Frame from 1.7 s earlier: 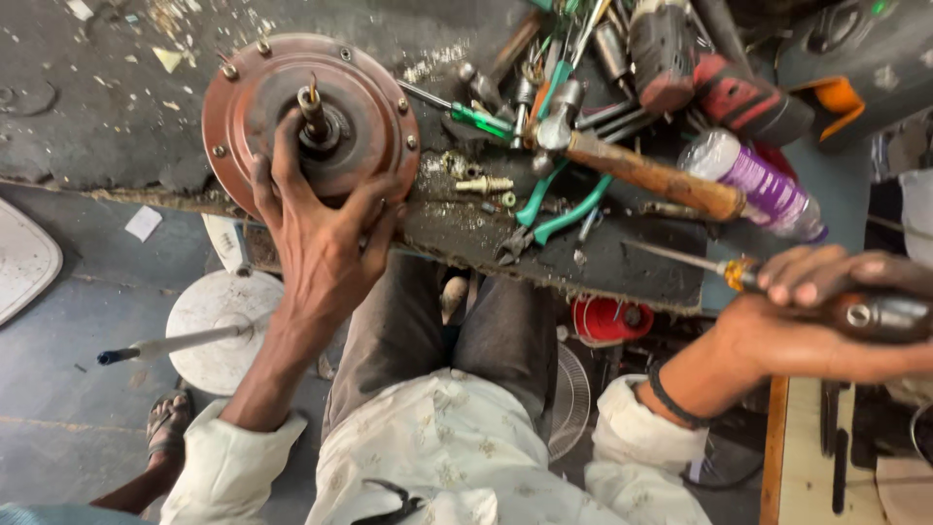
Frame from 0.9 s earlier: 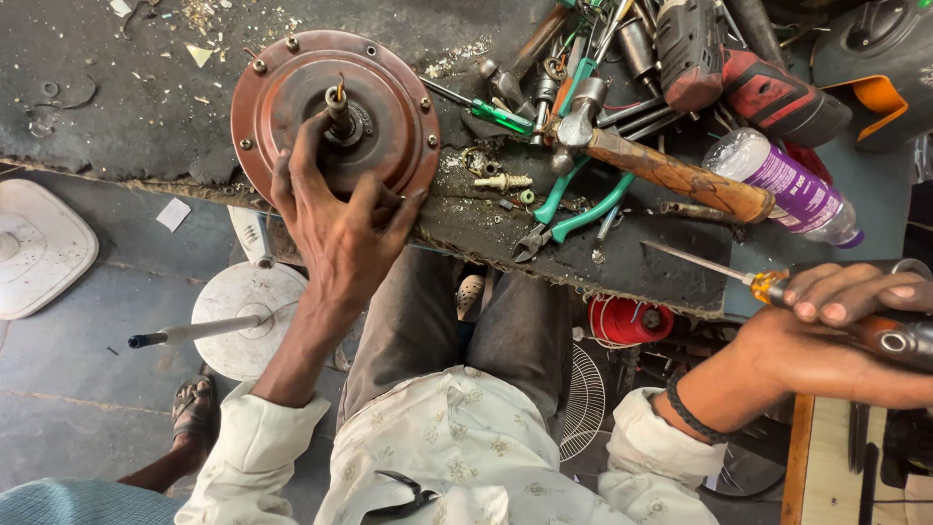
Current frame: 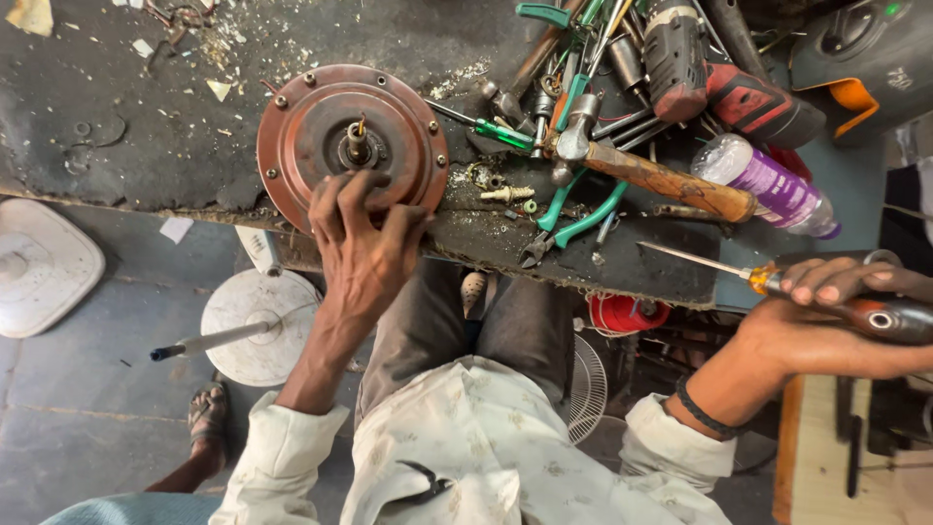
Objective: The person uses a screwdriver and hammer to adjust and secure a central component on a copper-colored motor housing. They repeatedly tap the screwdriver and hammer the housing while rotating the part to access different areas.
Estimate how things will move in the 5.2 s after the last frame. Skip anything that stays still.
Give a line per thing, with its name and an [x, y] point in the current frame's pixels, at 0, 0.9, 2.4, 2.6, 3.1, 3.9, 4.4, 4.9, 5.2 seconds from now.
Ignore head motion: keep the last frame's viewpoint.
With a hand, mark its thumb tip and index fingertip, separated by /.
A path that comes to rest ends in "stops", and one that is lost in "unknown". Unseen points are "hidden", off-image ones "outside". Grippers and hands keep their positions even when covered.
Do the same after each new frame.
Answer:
copper-colored round motor housing: [351, 153] [345, 167] [359, 150] [360, 149] [368, 152] [368, 154] [378, 149] stops
screwdriver with black and orange handle: [780, 283] [784, 296] [625, 222] [540, 187] [422, 193] [401, 210] [417, 215] [371, 304] [326, 280]
left hand: [426, 223]/[406, 214] [409, 213]/[414, 182] [490, 193]/[408, 130] [461, 225]/[432, 159] [432, 242]/[426, 200] [431, 237]/[431, 201] [425, 245]/[433, 203] [421, 250]/[433, 185] [424, 254]/[429, 184]
right hand: outside/[847, 294] outside/[872, 309] outside/[752, 190] [793, 138]/[625, 132] [550, 124]/[477, 145] [478, 171]/[441, 172] [500, 179]/[473, 183] [384, 349]/[376, 342] [299, 261]/[332, 255]

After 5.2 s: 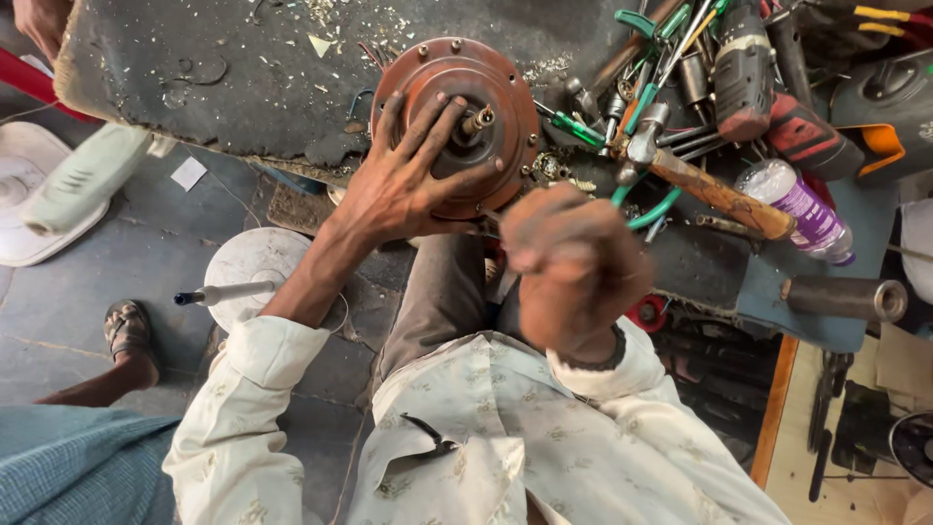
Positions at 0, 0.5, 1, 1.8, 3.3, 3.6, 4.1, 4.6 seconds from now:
copper-colored round motor housing: [455, 125] [449, 121] [445, 138] [446, 129] [436, 120] stops
screwdriver with black and orange handle: [532, 245] [528, 272] [528, 214] [565, 238] [531, 216] [538, 199] [550, 208] [562, 191]
left hand: [473, 232]/[495, 164] [470, 230]/[497, 158] [460, 151]/[484, 90] [467, 123]/[474, 102] [466, 216]/[479, 190] stops
right hand: [561, 225]/[506, 222] [533, 366]/[488, 336] [681, 203]/[576, 198] [741, 227]/[620, 185] [651, 182]/[560, 192] [655, 178]/[561, 187] [733, 219]/[625, 181] [698, 196]/[593, 170]

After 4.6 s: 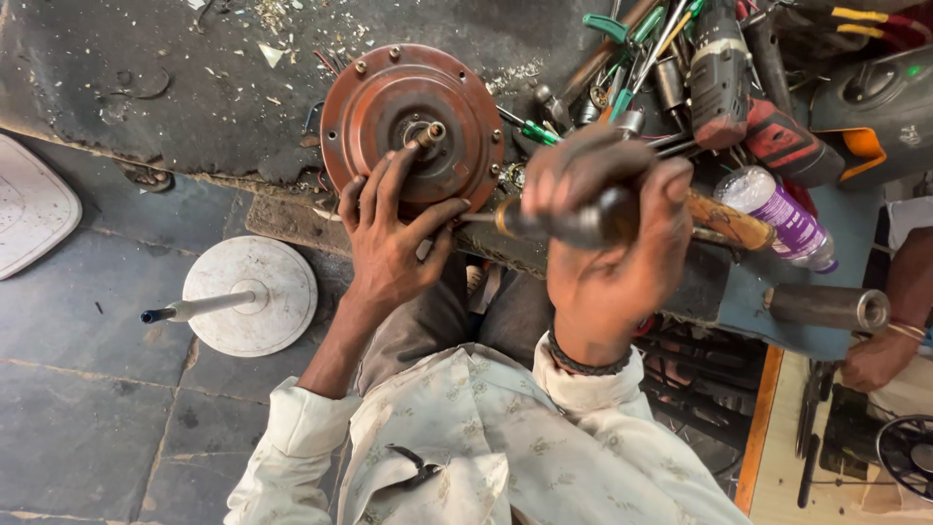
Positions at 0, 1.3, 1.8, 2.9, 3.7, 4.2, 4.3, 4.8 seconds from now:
copper-colored round motor housing: [411, 136] [407, 130] [401, 142] [392, 135] [417, 136] [407, 140] stops
screwdriver with black and orange handle: [534, 220] [548, 220] [562, 237] [647, 136] [677, 174] hidden hidden hidden
left hand: [446, 229]/[458, 203] [446, 227]/[456, 203] [447, 235]/[450, 208] [455, 211]/[429, 194] [451, 147]/[445, 130] [427, 134]/[429, 94] [430, 131]/[431, 103] [441, 127]/[438, 96]
right hand: [675, 227]/[566, 195] [732, 221]/[593, 183] [706, 150]/[559, 158] [733, 92]/[734, 90] [650, 140]/[660, 131] [423, 103]/[410, 83] [452, 104]/[427, 85] [464, 122]/[441, 107]

